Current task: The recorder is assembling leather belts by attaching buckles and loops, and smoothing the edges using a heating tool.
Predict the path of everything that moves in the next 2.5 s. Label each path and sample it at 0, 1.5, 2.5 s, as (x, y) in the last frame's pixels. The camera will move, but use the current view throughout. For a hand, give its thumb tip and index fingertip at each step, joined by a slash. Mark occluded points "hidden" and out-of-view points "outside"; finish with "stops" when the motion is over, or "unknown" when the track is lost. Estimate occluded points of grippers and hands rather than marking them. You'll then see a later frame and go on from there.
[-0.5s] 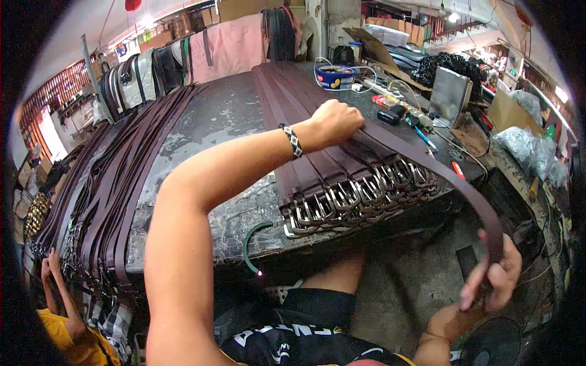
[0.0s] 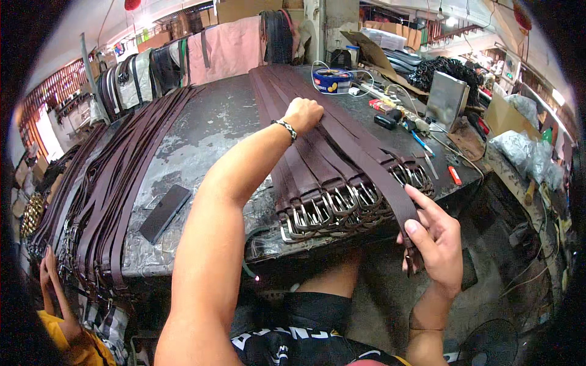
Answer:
dark brown leather belt: (346, 142) (398, 178) (353, 167)
left hand: (315, 116)/(312, 118) (386, 190)/(401, 160) (326, 142)/(329, 137)
right hand: (411, 224)/(411, 189) (419, 201)/(417, 175) (388, 220)/(386, 190)

